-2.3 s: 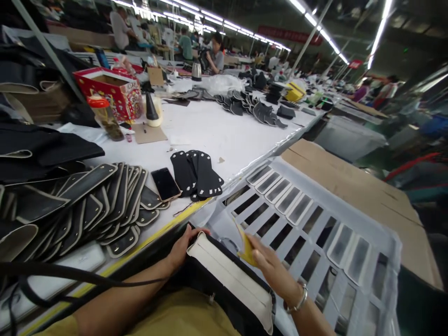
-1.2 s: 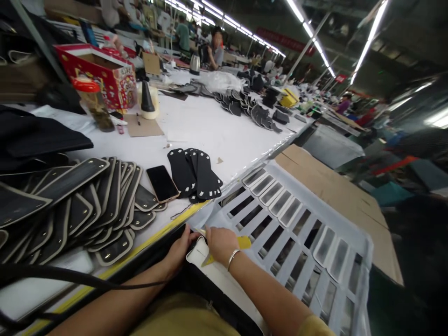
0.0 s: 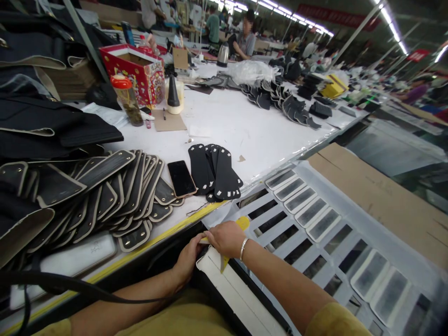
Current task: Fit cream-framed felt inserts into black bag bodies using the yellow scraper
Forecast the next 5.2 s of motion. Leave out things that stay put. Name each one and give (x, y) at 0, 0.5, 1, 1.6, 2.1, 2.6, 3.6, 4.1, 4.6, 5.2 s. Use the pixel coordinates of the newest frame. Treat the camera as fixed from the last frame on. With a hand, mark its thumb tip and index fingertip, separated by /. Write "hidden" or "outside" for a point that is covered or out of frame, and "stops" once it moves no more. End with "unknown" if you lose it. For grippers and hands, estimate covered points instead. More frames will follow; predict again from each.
yellow scraper: (237, 233) (243, 239) (276, 271) outside outside outside outside outside outside outside
black bag body with cream base: (232, 294) (239, 296) (238, 301) (245, 319) (238, 304) (244, 311) (244, 305) (243, 306) (244, 303) (244, 300)
right hand: (205, 234)/(213, 239) (213, 238)/(217, 241) (240, 242)/(245, 260) outside outside outside outside outside outside outside

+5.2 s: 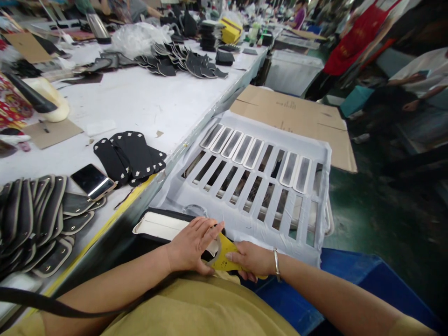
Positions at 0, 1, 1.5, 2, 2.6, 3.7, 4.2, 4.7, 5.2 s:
yellow scraper: (227, 257) (226, 252) (227, 251) (258, 253) (229, 248) (250, 252) (250, 240) (248, 231) (239, 249)
black bag body with cream base: (171, 233) (171, 232) (171, 231) (178, 241) (172, 238) (170, 234) stops
left hand: (211, 271)/(223, 224) (212, 268)/(222, 219) (208, 264)/(223, 216) (203, 260)/(215, 226) (202, 264)/(216, 227) (206, 259)/(214, 226) (203, 256)/(211, 228) (207, 268)/(214, 228) (202, 263)/(208, 229)
right hand: (227, 256)/(230, 264) (226, 251)/(232, 258) (224, 253)/(227, 260) (252, 251)/(247, 253) (213, 258)/(222, 255) (233, 248)/(237, 246) (240, 229)/(230, 232) (236, 221)/(228, 225) (227, 236)/(219, 238)

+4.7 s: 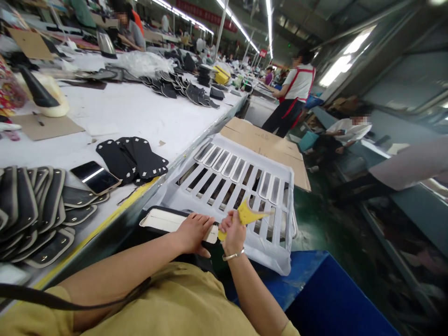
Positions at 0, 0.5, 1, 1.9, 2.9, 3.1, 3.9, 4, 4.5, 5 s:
yellow scraper: (244, 217) (238, 229) (208, 233) (154, 241) (138, 236) (133, 238) (130, 231) (130, 231) (136, 227) (140, 229)
black bag body with cream base: (176, 227) (177, 225) (174, 223) (185, 225) (188, 226) (188, 226) (178, 221) (175, 220) (176, 217) (180, 220)
left hand: (208, 253)/(215, 220) (204, 249)/(209, 222) (204, 248)/(208, 223) (150, 221)/(155, 215) (158, 216)/(157, 215) (158, 216)/(156, 216) (132, 206)/(144, 200) (125, 201)/(146, 198) (128, 195)/(156, 198) (141, 194)/(159, 198)
right hand: (237, 209)/(229, 214) (230, 219)/(222, 224) unknown

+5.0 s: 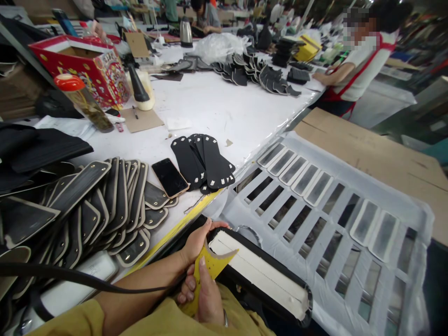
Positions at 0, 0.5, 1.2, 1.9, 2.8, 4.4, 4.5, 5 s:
yellow scraper: (206, 269) (211, 273) (254, 284) (372, 268) (316, 258) stops
black bag body with cream base: (258, 278) (265, 285) (244, 292) (254, 292) (265, 293) (231, 274) stops
left hand: (210, 218)/(227, 226) (226, 230)/(228, 234) (203, 247)/(213, 234) (218, 244)/(222, 230) (238, 275)/(240, 242) (67, 164)/(60, 152) (40, 155)/(29, 142) (197, 207)/(186, 185)
right hand: (206, 258)/(191, 272) (215, 262)/(198, 275) (247, 299)/(239, 300) (360, 280)/(361, 279) (324, 278)/(304, 271) unknown

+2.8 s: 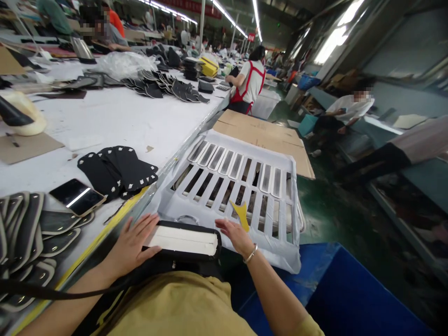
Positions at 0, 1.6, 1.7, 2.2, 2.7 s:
black bag body with cream base: (180, 245) (133, 238) stops
black oblong insert with metal studs: hidden hidden hidden (85, 225) (73, 206)
narrow cream-edged grey strip: hidden hidden hidden (143, 207) (168, 205)
left hand: (158, 245)/(160, 220) outside outside (66, 192)/(50, 178) (40, 188)/(34, 181)

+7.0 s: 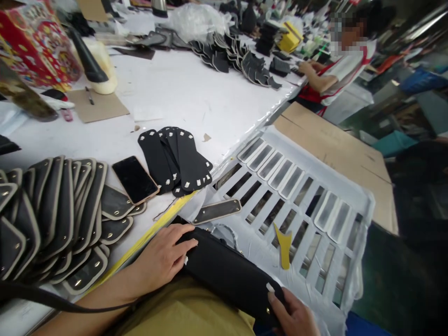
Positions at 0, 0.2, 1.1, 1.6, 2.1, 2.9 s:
black bag body with cream base: (221, 285) (225, 283) (230, 301) (236, 300) (230, 292) (228, 290)
black oblong insert with metal studs: (225, 272) (229, 272) (233, 283) (238, 285) (234, 281) (232, 280)
left hand: (182, 251)/(198, 244) (192, 257)/(202, 247) (200, 286)/(212, 263) (215, 290)/(221, 271) (232, 302)/(238, 282) (254, 315)/(266, 301)

